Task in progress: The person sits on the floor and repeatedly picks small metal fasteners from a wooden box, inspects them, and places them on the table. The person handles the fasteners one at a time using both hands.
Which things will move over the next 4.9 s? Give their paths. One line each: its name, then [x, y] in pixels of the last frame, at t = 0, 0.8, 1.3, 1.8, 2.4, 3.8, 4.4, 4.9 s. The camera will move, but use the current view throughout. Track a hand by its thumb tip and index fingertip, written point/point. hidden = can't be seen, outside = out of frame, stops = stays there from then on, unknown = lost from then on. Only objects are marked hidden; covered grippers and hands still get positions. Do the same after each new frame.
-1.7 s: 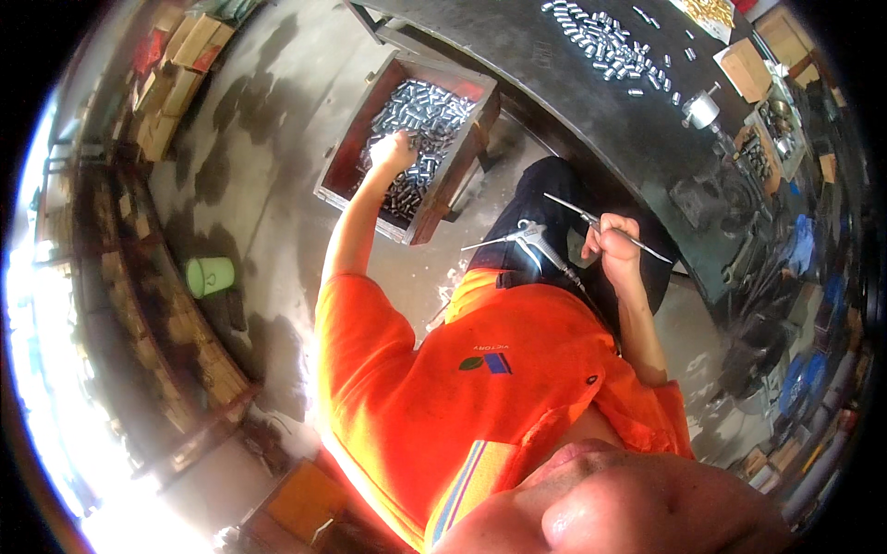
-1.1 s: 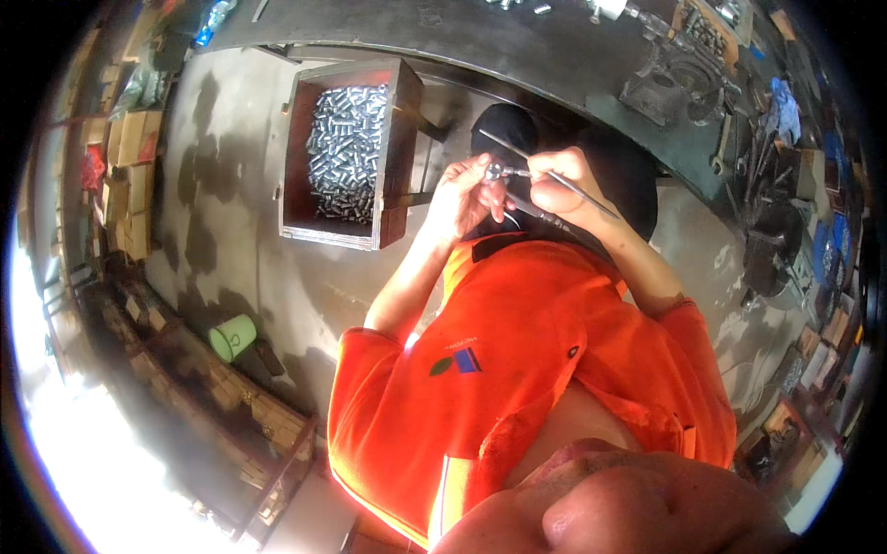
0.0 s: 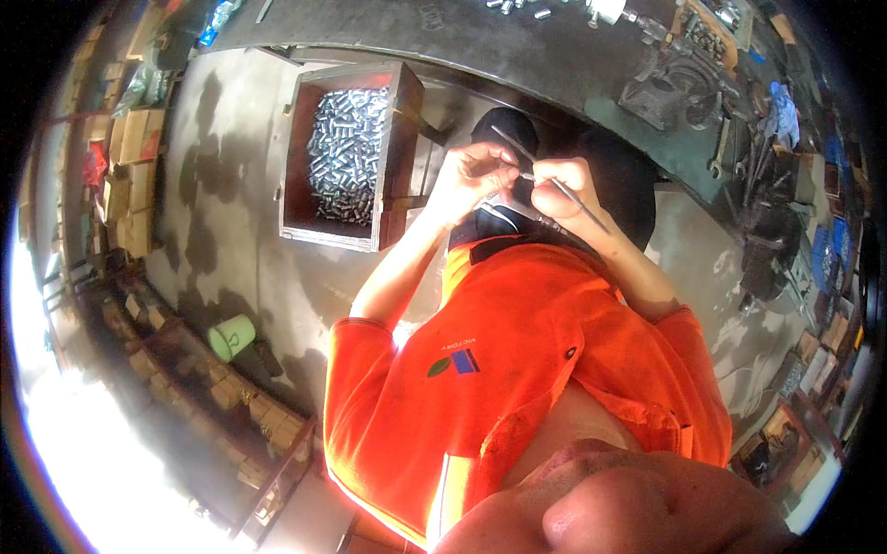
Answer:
long thin metal file: [550, 179] [566, 186] [543, 189] [595, 160] [584, 154] [559, 160] [558, 165] [545, 177]
short metal plug gauge: [528, 176] [542, 189] [510, 189] [567, 153] hidden [532, 159] [531, 164] [525, 169]
small silver fastener: [511, 173] [473, 145] [479, 149] [491, 60] hidden hidden hidden hidden
left hand: [513, 173]/[515, 164] [476, 152]/[472, 141] [485, 160]/[485, 144] [497, 64]/[493, 51] [549, 138]/[552, 145] [325, 175]/[319, 173] [316, 174]/[312, 178] [456, 151]/[462, 146]
right hand: [536, 189]/[550, 193] [559, 209]/[577, 212] [523, 200]/[536, 203] [576, 174]/[588, 181] [558, 158]/[562, 168] [545, 171]/[548, 179] [539, 178]/[553, 188] [534, 189]/[533, 188]

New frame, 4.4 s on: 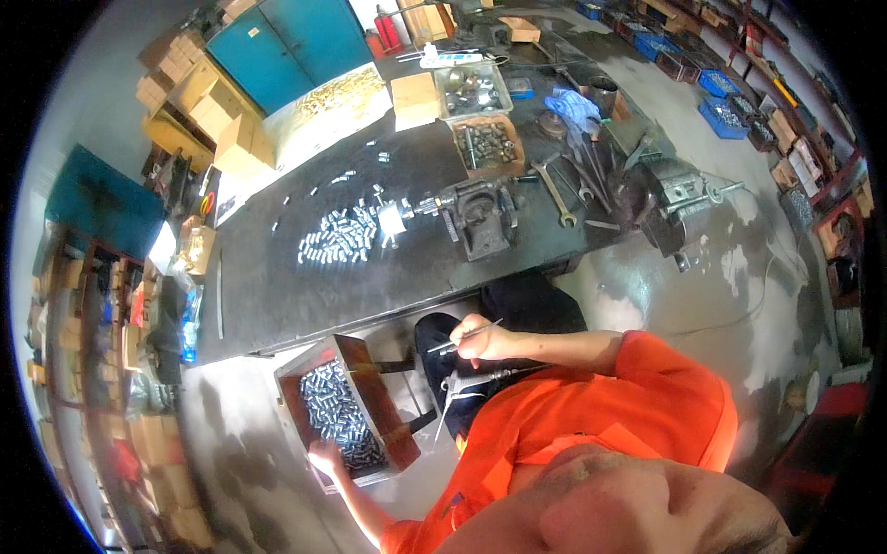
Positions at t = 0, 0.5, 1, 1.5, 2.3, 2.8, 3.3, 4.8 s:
long thin metal file: [466, 335] [461, 351] [463, 354] [460, 350] [454, 355] [485, 326] [477, 330] [458, 356]
short metal plug gauge: [449, 349] [446, 356] [443, 364] [445, 360] [427, 372] [467, 338] [463, 341] [437, 369]
small silver fastener: hidden [411, 376] [430, 370] [432, 365] [424, 362] [369, 243] hidden hidden
left hand: [329, 438]/[329, 442] [400, 375]/[403, 368] [419, 361]/[426, 365] [434, 363]/[433, 357] [432, 364]/[424, 353] [377, 246]/[366, 240] [315, 361]/[308, 357] [398, 372]/[422, 379]
right hand: [461, 353]/[475, 351] [460, 365]/[459, 364] [460, 369]/[468, 362] [452, 365]/[464, 363] [440, 373]/[450, 368] [482, 342]/[497, 339] [478, 346]/[495, 338] [454, 374]/[467, 363]

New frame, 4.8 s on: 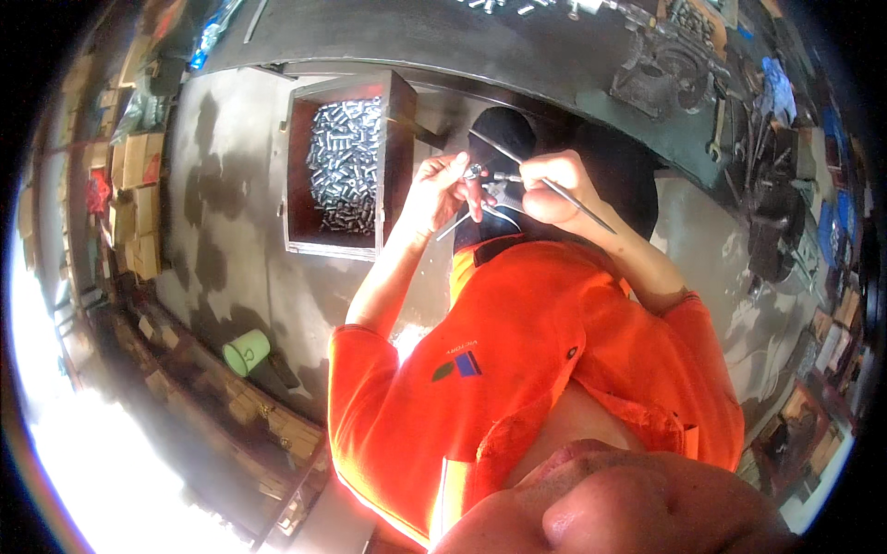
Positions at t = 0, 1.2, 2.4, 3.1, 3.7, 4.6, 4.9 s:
long thin metal file: [543, 180] [558, 205] [535, 187] [600, 160] [586, 147] [574, 157] [568, 167]
short metal plug gauge: [509, 177] [526, 207] [501, 189] [570, 154] [561, 155] [550, 155] [541, 165]
small silver fastener: [474, 172] [467, 147] [448, 138] [515, 24] hidden hidden hidden
left hand: [458, 152]/[479, 176] [467, 152]/[467, 139] [454, 139]/[453, 130] [519, 30]/[514, 19] [546, 132]/[552, 140] [407, 121]/[414, 112] [337, 143]/[332, 126]
right hand: [524, 196]/[548, 195] [549, 226]/[569, 219] [520, 205]/[541, 203] [583, 174]/[598, 181] [559, 153]/[566, 162] [565, 167]/[574, 177] [557, 179]/[565, 188]

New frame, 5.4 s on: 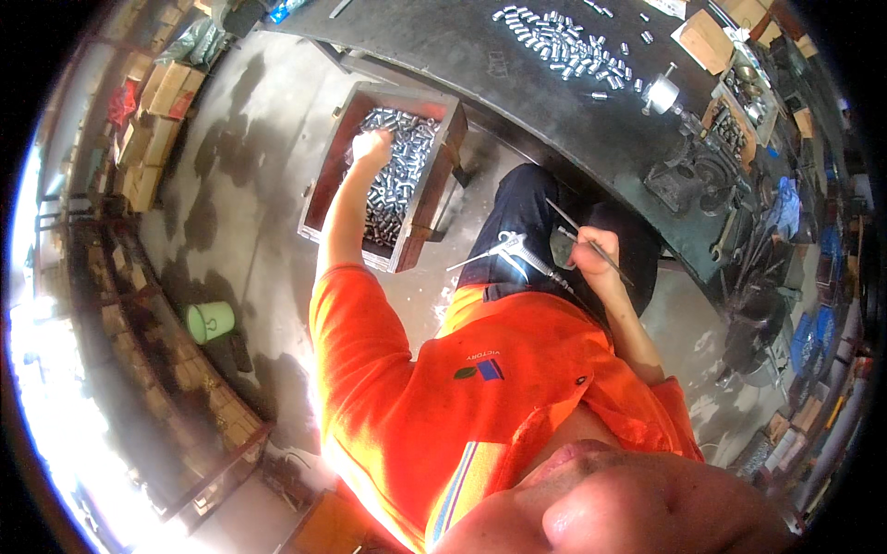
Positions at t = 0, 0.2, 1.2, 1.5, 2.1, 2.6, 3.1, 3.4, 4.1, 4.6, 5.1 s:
long thin metal file: [589, 241] [591, 242] [575, 237] [576, 236] [571, 239] [583, 265] [586, 239] [625, 221] [622, 220] [606, 220] [601, 224]
short metal plug gauge: [568, 233] [571, 233] [550, 230] [549, 225] [549, 227] [556, 260] [551, 222] [606, 213] [597, 214] [591, 214] [584, 219]
small silver fastener: hidden hidden [477, 176] [516, 204] [540, 221] [513, 192] [535, 195] [568, 78] hidden hidden hidden
left hand: [383, 147]/[381, 143] [382, 142]/[379, 141] [471, 167]/[487, 168] [509, 190]/[519, 203] [543, 217]/[543, 213] [514, 199]/[517, 187] [535, 200]/[544, 186] [572, 88]/[569, 75] [584, 202]/[587, 210] [442, 155]/[441, 147] [386, 175]/[376, 171]
right hand: [578, 250]/[584, 258] [578, 250]/[583, 259] [559, 246]/[571, 250] [555, 244]/[571, 249] [547, 243]/[565, 251] [572, 280]/[591, 279] [563, 238]/[568, 242] [615, 231]/[621, 244] [595, 214]/[603, 230] [608, 229]/[619, 241] [599, 234]/[609, 244]

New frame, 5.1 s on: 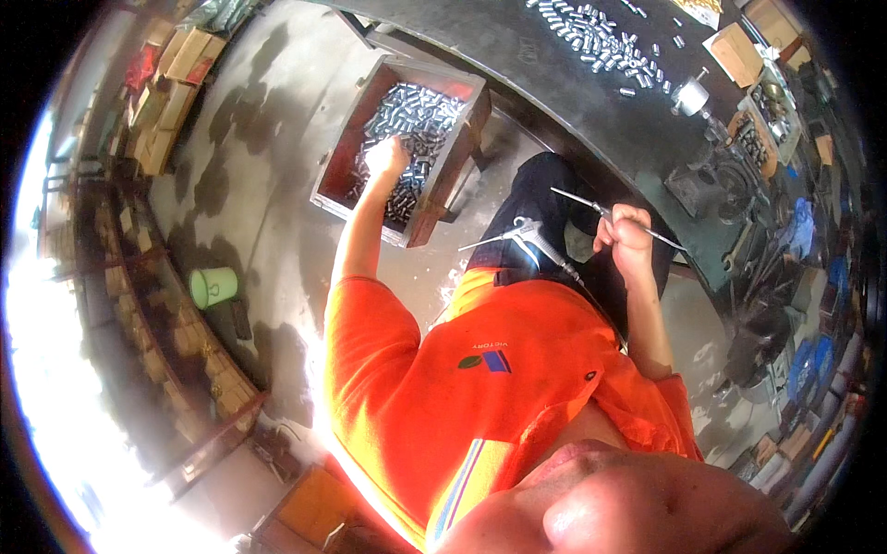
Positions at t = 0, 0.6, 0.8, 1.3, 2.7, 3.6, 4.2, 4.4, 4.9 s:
long thin metal file: [619, 219] [608, 223] [597, 227] [579, 237] [617, 232] [604, 233] [604, 236] stops
short metal plug gauge: [603, 212] [584, 214] [568, 214] [559, 223] [592, 216] [581, 224] [580, 226] stops
small silver fastener: hidden [462, 141] [530, 197] [549, 218] [547, 142] hidden hidden hidden hidden
left hand: [405, 150]/[395, 145] [450, 137]/[460, 136] [522, 180]/[532, 198] [548, 214]/[550, 211] [550, 148]/[551, 135] [398, 137]/[401, 131] [414, 142]/[398, 136] [418, 138]/[404, 134] [419, 135]/[409, 132]
right hand: [616, 228]/[625, 240] [593, 230]/[604, 240] [580, 234]/[592, 242] [560, 239]/[573, 243] [602, 236]/[614, 245] [589, 245]/[597, 252] [587, 249]/[599, 253] stops

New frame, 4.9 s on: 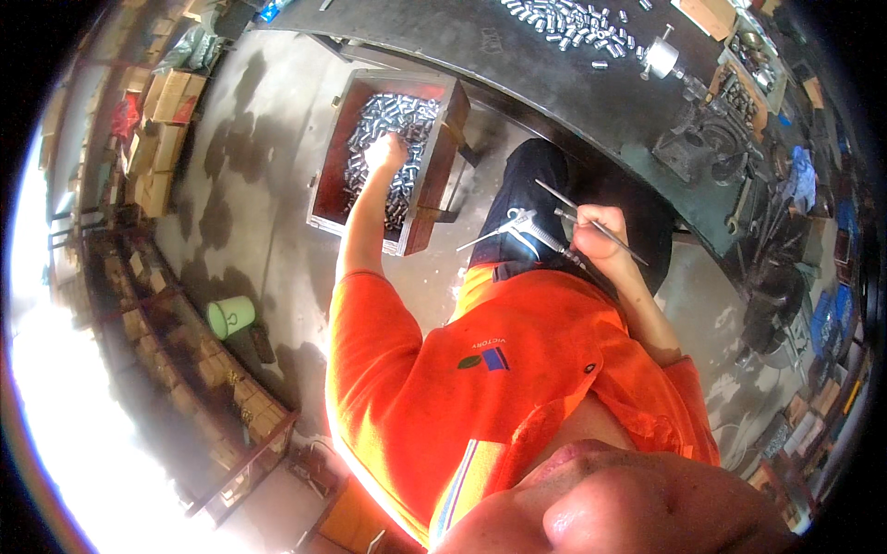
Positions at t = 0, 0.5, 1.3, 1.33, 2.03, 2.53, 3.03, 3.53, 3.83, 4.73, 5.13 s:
long thin metal file: [592, 222] [591, 221] [561, 217] [561, 216] [581, 232] [550, 206] [583, 223] [598, 225] [585, 220] [587, 221] [576, 212]
short metal plug gauge: [567, 215] [567, 215] [537, 206] [538, 206] [551, 228] [512, 198] [556, 220] [572, 217] [557, 214] [561, 215] [545, 202]
small silver fastener: hidden hidden [524, 203] [525, 202] [498, 166] [506, 180] [531, 83] hidden hidden hidden hidden
left hand: [403, 143]/[393, 142] [405, 138]/[402, 138] [526, 194]/[525, 197] [527, 194]/[527, 195] [501, 174]/[502, 158] [506, 185]/[512, 168] [542, 88]/[531, 75] [483, 43]/[476, 30] [388, 140]/[390, 131] [407, 127]/[411, 124] [500, 165]/[518, 183]
right hand: [577, 236]/[591, 239] [578, 236]/[590, 238] [545, 226]/[555, 223] [544, 225]/[555, 223] [567, 246]/[587, 246] [528, 210]/[542, 212] [573, 236]/[584, 241] [582, 237]/[594, 241] [570, 235]/[585, 238] [573, 234]/[588, 236] [554, 224]/[574, 226]

